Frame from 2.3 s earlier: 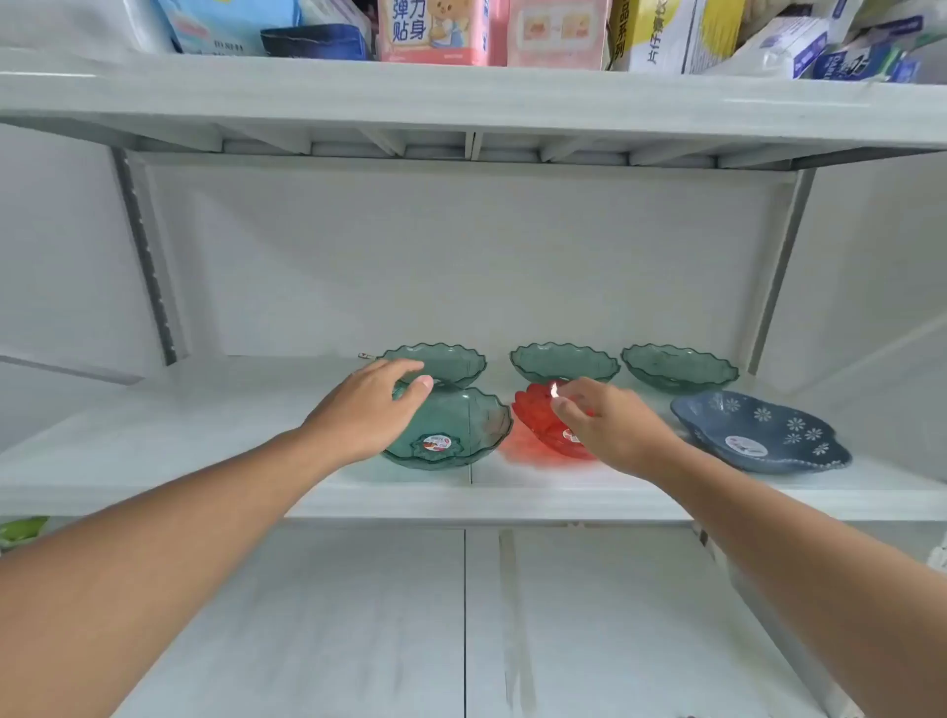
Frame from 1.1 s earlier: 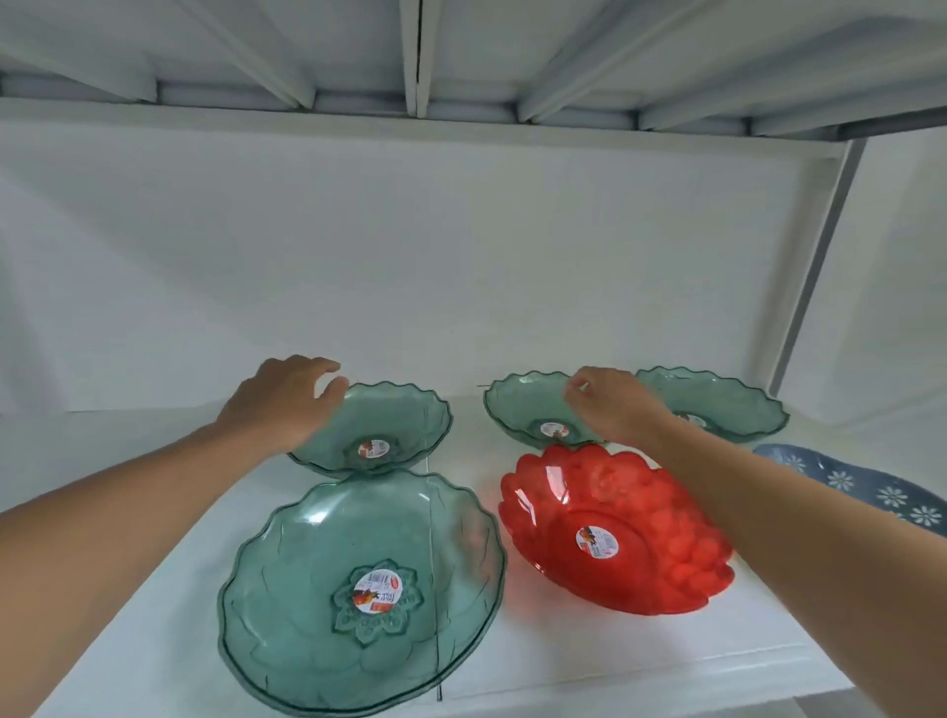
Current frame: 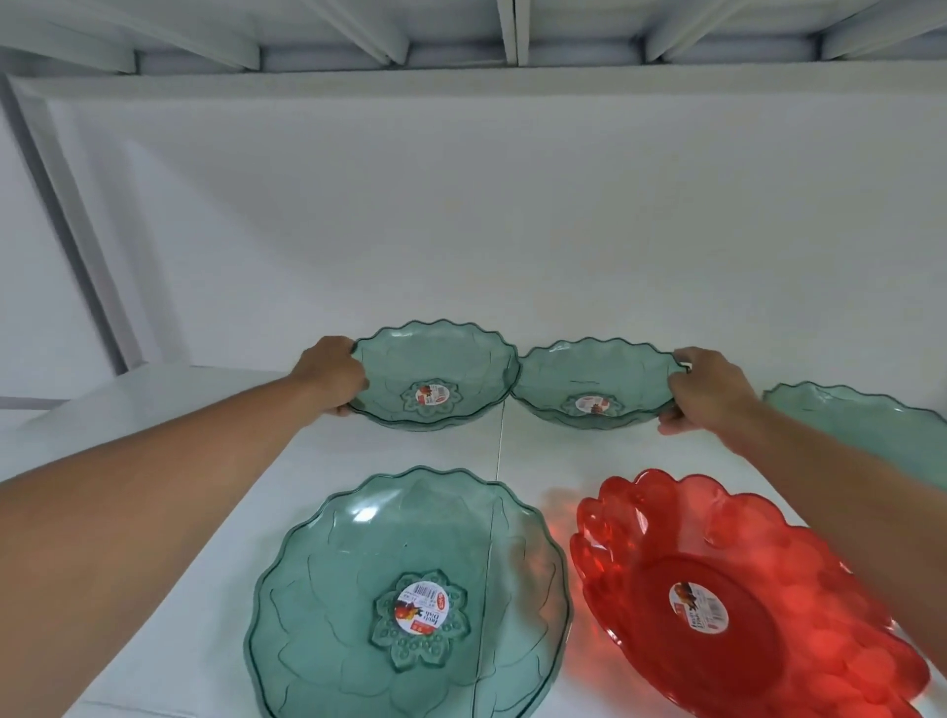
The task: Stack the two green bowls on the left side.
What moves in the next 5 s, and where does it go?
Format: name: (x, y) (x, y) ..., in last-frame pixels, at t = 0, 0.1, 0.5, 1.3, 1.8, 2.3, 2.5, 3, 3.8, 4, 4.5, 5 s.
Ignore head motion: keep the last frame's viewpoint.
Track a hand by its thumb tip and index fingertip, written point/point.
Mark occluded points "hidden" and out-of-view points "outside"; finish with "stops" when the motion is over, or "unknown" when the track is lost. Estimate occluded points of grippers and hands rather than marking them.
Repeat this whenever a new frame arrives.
green scalloped plastic bowl: (434, 376) (411, 376) (281, 369) (178, 384) (212, 388) (198, 372) stops
green scalloped plastic bowl: (595, 383) (577, 380) (460, 373) (330, 385) stops
green scalloped plastic bowl: (411, 600) (411, 600) (411, 600) (411, 600) (411, 600) (411, 600) (411, 600) (411, 600) (500, 420) (597, 403) (770, 400) (709, 384)
left hand: (361, 382)/(366, 361) (330, 383)/(342, 363) (171, 384)/(193, 376) (56, 391)/(79, 383) (93, 389)/(117, 383) (173, 324)/(194, 303) (222, 326)/(244, 305) (344, 438)/(356, 442) (417, 371)/(423, 389) (504, 368)/(512, 378) (659, 380)/(664, 388) (610, 369)/(610, 375)
right hand: (687, 389)/(668, 365) (667, 387)/(648, 363) (542, 377)/(536, 350) (399, 397)/(392, 381) (392, 396)/(409, 379) (422, 381)/(444, 374) (462, 383)/(479, 377) (587, 437)/(588, 422) (817, 479)/(797, 467) (937, 472)/(909, 462) outside outside

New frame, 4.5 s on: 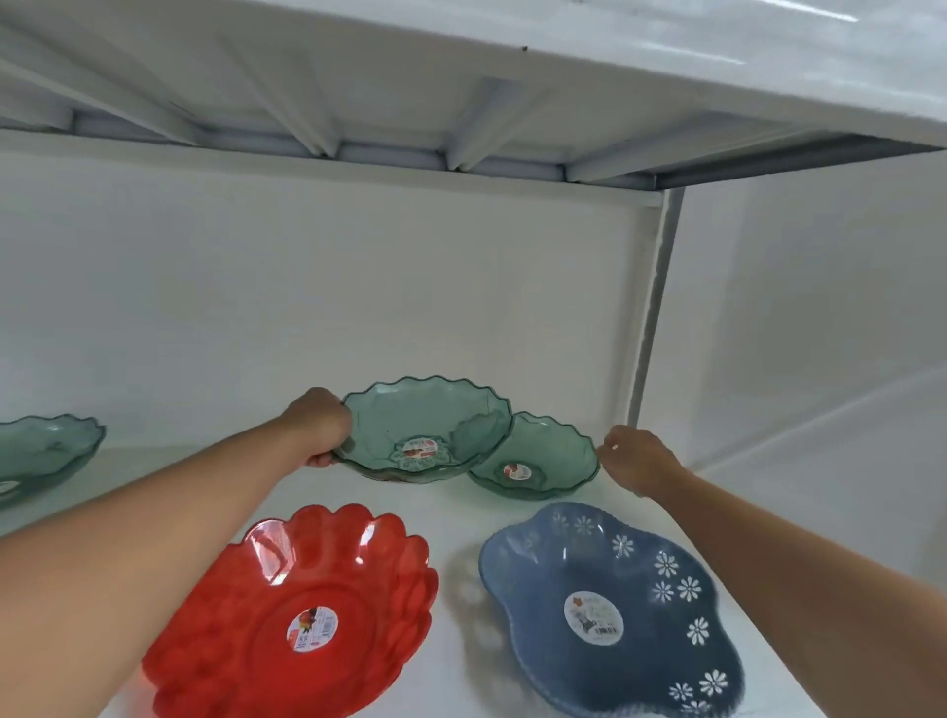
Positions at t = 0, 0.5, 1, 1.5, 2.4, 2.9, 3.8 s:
green scalloped plastic bowl: (422, 429) (377, 420) (104, 437) outside outside outside outside
green scalloped plastic bowl: (536, 456) (514, 443) (378, 421) (120, 453) (65, 431) (25, 420) (43, 464)
left hand: (333, 421)/(346, 428) (287, 416)/(298, 421) outside outside outside outside outside
right hand: (605, 448)/(608, 451) (582, 454)/(570, 463) (459, 433)/(441, 438) (202, 469)/(185, 473) (133, 444)/(116, 449) (77, 429)/(67, 430) (66, 443)/(101, 442)

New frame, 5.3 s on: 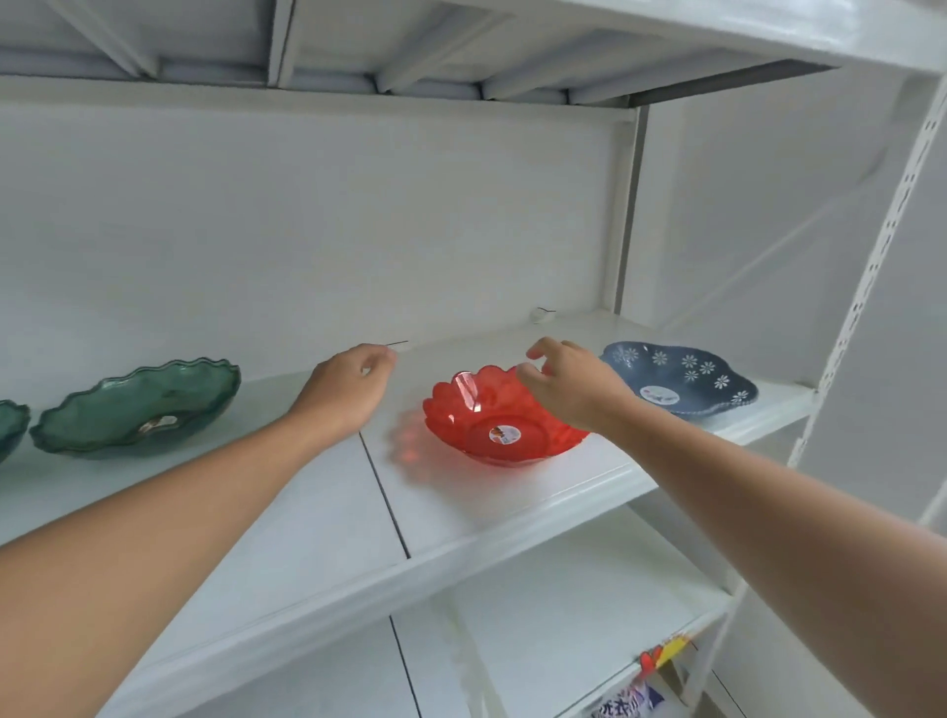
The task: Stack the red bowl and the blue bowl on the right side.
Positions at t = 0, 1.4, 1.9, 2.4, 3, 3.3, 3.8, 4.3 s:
red scalloped plastic bowl: (500, 419) (516, 390) (483, 371) (274, 454) outside outside outside outside
blue bowl with white flowers: (678, 380) (676, 380) (652, 357) (508, 389) (190, 466) (144, 495) (135, 531) (138, 534)
left hand: (388, 350)/(392, 351) (452, 381)/(455, 371) (418, 361)/(426, 356) (154, 470)/(193, 445) outside outside outside outside
right hand: (527, 363)/(530, 354) (755, 397)/(735, 403) (734, 368)/(711, 374) (581, 391)/(565, 403) (310, 456)/(292, 470) (261, 471)/(248, 493) (245, 488)/(240, 503) (123, 457)/(160, 416)

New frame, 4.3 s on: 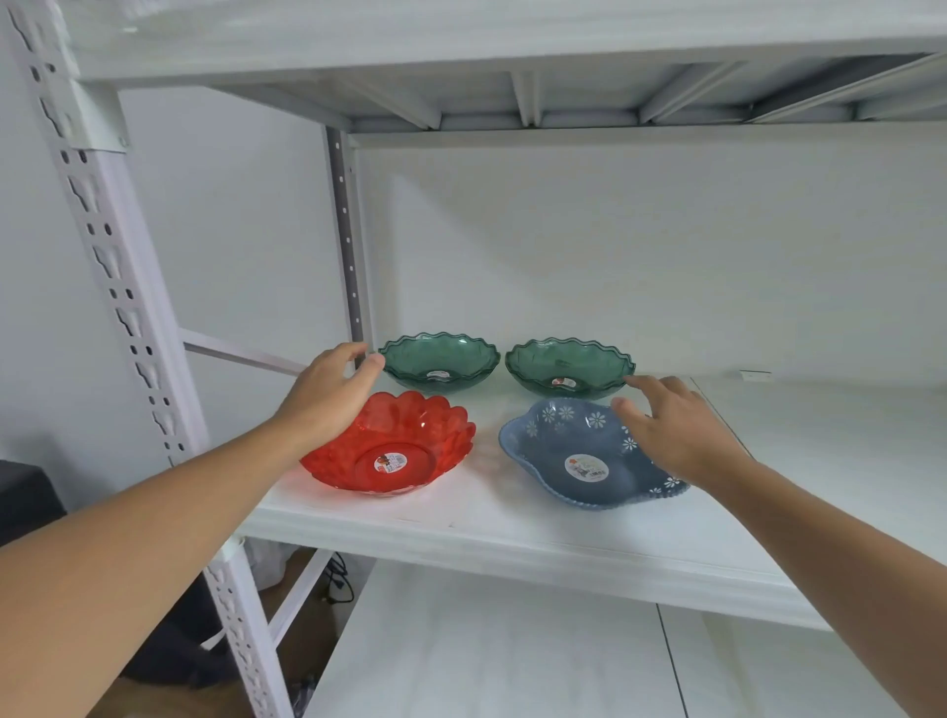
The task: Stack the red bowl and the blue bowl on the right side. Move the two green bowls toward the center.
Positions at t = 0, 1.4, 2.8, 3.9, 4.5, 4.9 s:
green scalloped plastic bowl: (440, 367) (441, 368) (603, 349) (699, 358) (825, 390) (829, 392)
green scalloped plastic bowl: (570, 372) (566, 373) (776, 389) (910, 385) outside outside
green scalloped plastic bowl: (440, 360) (441, 361) (603, 341) (698, 350) (823, 381) (828, 384)
green scalloped plastic bowl: (570, 364) (567, 366) (776, 381) (908, 376) outside outside
left hand: (376, 353)/(368, 343) (404, 337)/(384, 328) (552, 345)/(556, 352) (646, 350)/(651, 356) (781, 393)/(771, 394) (786, 388)/(776, 387)
right hand: (621, 401)/(628, 379) (616, 369)/(630, 355) (869, 397)/(847, 399) outside outside outside

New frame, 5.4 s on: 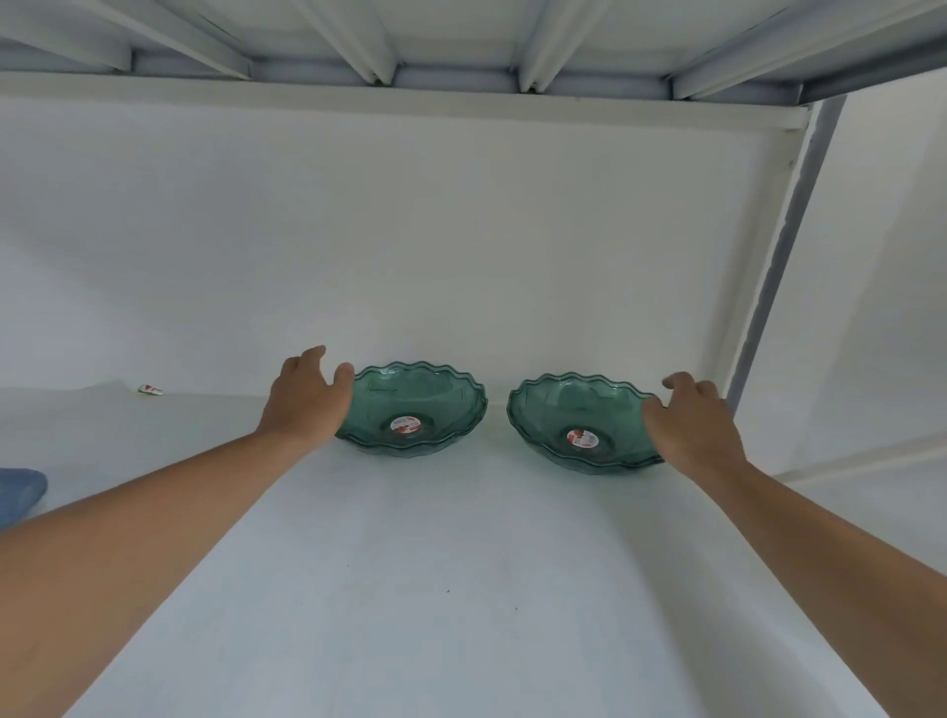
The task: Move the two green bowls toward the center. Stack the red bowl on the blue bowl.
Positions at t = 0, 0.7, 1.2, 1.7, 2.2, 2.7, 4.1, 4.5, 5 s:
red scalloped plastic bowl: outside outside outside outside outside outside outside (153, 518) (298, 500)
blue bowl with white flowers: (16, 493) (16, 493) (16, 493) (16, 493) (16, 493) (16, 493) (167, 587) (424, 627) (550, 616)
left hand: (344, 364)/(320, 349) (290, 400)/(288, 379) (171, 445)/(196, 419) (67, 474)/(103, 460) outside outside outside (24, 509)/(84, 507) (184, 490)/(231, 487)
right hand: (657, 401)/(667, 385) (564, 436)/(566, 422) (444, 500)/(464, 474) (384, 516)/(404, 514) (69, 547)/(131, 536) outside/(43, 495) (202, 701)/(199, 700) outside (698, 715)/outside

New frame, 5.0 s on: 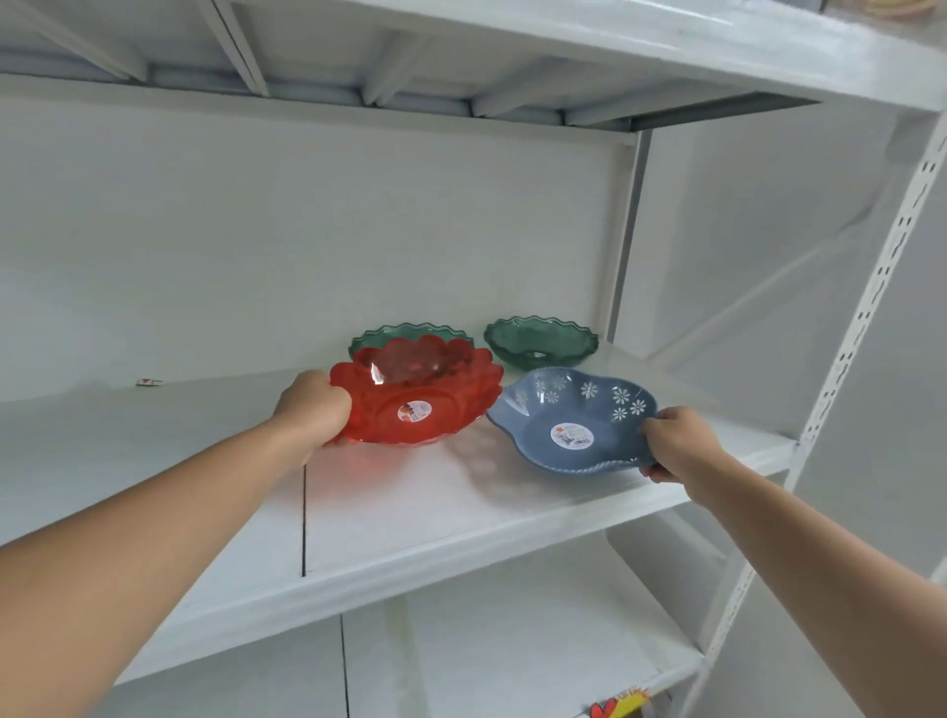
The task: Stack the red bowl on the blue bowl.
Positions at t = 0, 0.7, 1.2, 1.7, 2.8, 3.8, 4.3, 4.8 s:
red scalloped plastic bowl: (414, 392) (457, 410) (461, 422) (459, 431) (463, 429) (486, 385) (614, 369) (622, 398)
blue bowl with white flowers: (573, 422) (634, 403) (640, 404) (637, 405) (708, 402) stops
left hand: (332, 401)/(352, 401) (371, 431)/(387, 430) (379, 454)/(393, 452) (385, 441)/(392, 444) (373, 385)/(340, 396) (406, 383)/(420, 388) (543, 361)/(557, 366) (552, 381)/(548, 390)
right hand: (651, 432)/(643, 442) (690, 409)/(678, 417) (682, 408)/(675, 421) (675, 386)/(681, 388) (542, 386)/(536, 385) (565, 375)/(546, 386) (684, 361)/(670, 364) (702, 393)/(694, 405)

